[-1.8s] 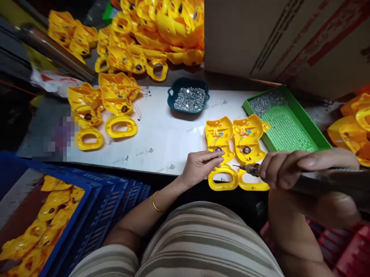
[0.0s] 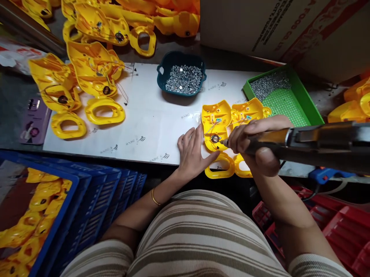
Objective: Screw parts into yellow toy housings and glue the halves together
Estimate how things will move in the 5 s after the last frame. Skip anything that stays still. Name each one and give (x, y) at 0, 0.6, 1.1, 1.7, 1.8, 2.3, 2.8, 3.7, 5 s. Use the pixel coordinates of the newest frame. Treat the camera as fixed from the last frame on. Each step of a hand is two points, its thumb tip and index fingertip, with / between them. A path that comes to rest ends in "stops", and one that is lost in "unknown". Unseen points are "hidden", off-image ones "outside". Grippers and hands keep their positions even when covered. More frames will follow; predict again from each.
grey electric screwdriver: (309, 145) (289, 131) outside hidden outside outside stops
blue hot glue gun: (330, 175) (330, 175) (330, 175) (330, 175) (330, 175) (351, 172) (359, 172) (349, 228) (278, 179)
yellow toy housing half with loop handle: (217, 137) (215, 138) (215, 139) (222, 135) (222, 132) (215, 121) (207, 112) stops
yellow toy housing half with loop handle: (249, 119) (249, 119) (249, 119) (249, 119) (276, 137) (254, 139) (219, 148) (227, 152) (212, 150)
left hand: (220, 152)/(202, 125) (219, 152)/(204, 127) (219, 151)/(209, 133) (224, 160)/(225, 138) (238, 188)/(255, 168) (209, 175)/(218, 163) (167, 134)/(185, 147) (240, 168)/(244, 131) (235, 168)/(239, 136)
right hand: (258, 153)/(248, 134) (231, 144)/(224, 129) unknown

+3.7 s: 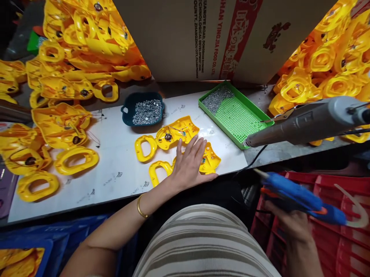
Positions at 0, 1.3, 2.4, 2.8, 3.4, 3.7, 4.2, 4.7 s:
blue hot glue gun: (298, 197) (243, 174) (244, 175) (243, 174) (243, 173) (245, 167) (235, 144) (222, 138)
yellow toy housing half with loop handle: (188, 165) (179, 168) (180, 169) (179, 170) (180, 170) (180, 169) (183, 167) (183, 167)
left hand: (215, 174)/(207, 141) (210, 176)/(205, 147) (211, 176)/(206, 146) (211, 176)/(204, 146) (211, 176)/(204, 146) (210, 176)/(203, 146) (196, 143)/(185, 120) (198, 140)/(187, 117)
right hand: (265, 197)/(272, 185) (239, 190)/(236, 189) (240, 191)/(239, 192) (240, 190)/(240, 192) (240, 189)/(241, 193) (239, 184)/(236, 187) (227, 158)/(225, 154) (220, 150)/(222, 155)

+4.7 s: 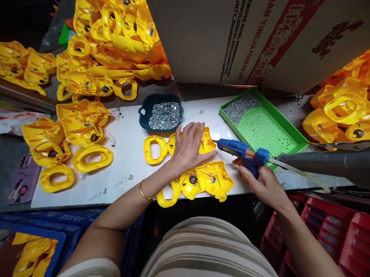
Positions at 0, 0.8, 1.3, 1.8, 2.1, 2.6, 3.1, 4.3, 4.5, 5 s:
blue hot glue gun: (244, 155) (243, 156) (241, 158) (318, 222) (359, 241) (330, 186) (342, 199) stops
yellow toy housing half with loop handle: (196, 180) (196, 180) (196, 180) (196, 180) (196, 180) (196, 180) (198, 181) (200, 189) (200, 189) (201, 187)
left hand: (216, 152)/(207, 125) (218, 152)/(209, 126) (216, 153)/(207, 125) (214, 150)/(204, 124) (216, 148)/(208, 121) (206, 165)/(191, 133) (195, 183)/(189, 167) (218, 179)/(219, 177) (217, 179)/(217, 179) (220, 179)/(220, 179)
right hand: (240, 168)/(241, 172) (240, 169)/(249, 178) (236, 172)/(236, 173) (287, 219)/(284, 209) (335, 247)/(330, 234) (324, 181)/(319, 178) (270, 198)/(269, 190) (225, 178)/(220, 168) (226, 177)/(223, 174) (243, 175)/(236, 165)

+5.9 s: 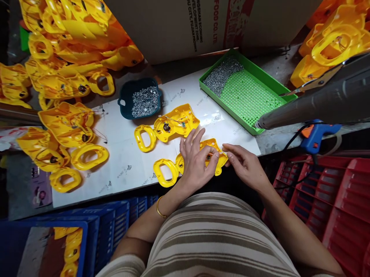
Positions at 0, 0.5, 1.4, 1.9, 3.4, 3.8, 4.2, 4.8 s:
yellow toy housing half with loop handle: (191, 162) (191, 162) (192, 175) (184, 159) stops
left hand: (216, 153)/(215, 155) (215, 155)/(214, 157) (215, 164)/(210, 153) (183, 139)/(179, 132) (186, 116)/(189, 116) (186, 116)/(188, 114) (186, 115)/(187, 118) (189, 118)/(189, 122)
right hand: (227, 154)/(222, 146) (221, 153)/(215, 147) (211, 162)/(210, 156) (209, 143)/(208, 137) (188, 109)/(191, 114) (184, 107)/(193, 115) (194, 104)/(194, 111) (195, 117)/(193, 119)

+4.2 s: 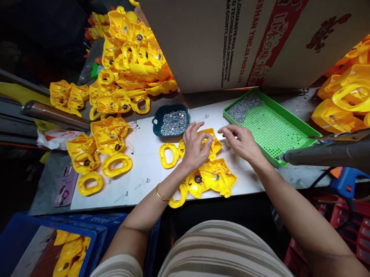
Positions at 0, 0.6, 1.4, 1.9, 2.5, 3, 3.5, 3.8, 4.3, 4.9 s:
yellow toy housing half with loop handle: (192, 148) (192, 149) (191, 146) (190, 146) (193, 145) (193, 181) (196, 186) (199, 183) (199, 179) (199, 179)
left hand: (211, 139)/(211, 141) (213, 141)/(211, 144) (214, 140)/(212, 144) (211, 139)/(211, 142) (213, 142)/(210, 129) (220, 174)/(218, 152) (183, 189)/(190, 174) (187, 198)/(181, 201) (186, 191)/(184, 172) (188, 191)/(187, 174)
right hand: (221, 130)/(218, 136) (218, 141)/(215, 142) (217, 144)/(212, 144) (211, 137)/(210, 141) (211, 140)/(206, 128) (216, 172)/(208, 162) (228, 168)/(216, 164) (230, 165)/(222, 158) (234, 163)/(226, 157) (223, 160)/(220, 156)

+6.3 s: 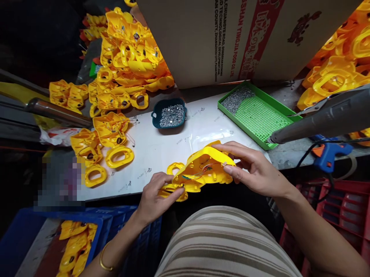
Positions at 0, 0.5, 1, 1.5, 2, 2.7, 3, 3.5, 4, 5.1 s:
yellow toy housing half with loop handle: (199, 169) (195, 195) (195, 195) (195, 192) (197, 194) (195, 188) (195, 191) (195, 192) (198, 195) (193, 187)
left hand: (179, 187)/(174, 184) (200, 191)/(202, 168) (209, 195)/(205, 168) (204, 187)/(203, 167) (204, 191)/(204, 172) (200, 186)/(202, 165) (201, 186)/(203, 166) (201, 186)/(204, 167) (205, 185)/(208, 166) (201, 177)/(206, 160)
right hand: (223, 166)/(210, 148) (209, 198)/(197, 176) (208, 190)/(199, 178) (204, 193)/(196, 176) (205, 194)/(198, 180) (213, 193)/(207, 182) (213, 190)/(206, 184) (212, 191)/(207, 183) (213, 184)/(203, 175) (214, 180)/(212, 164)

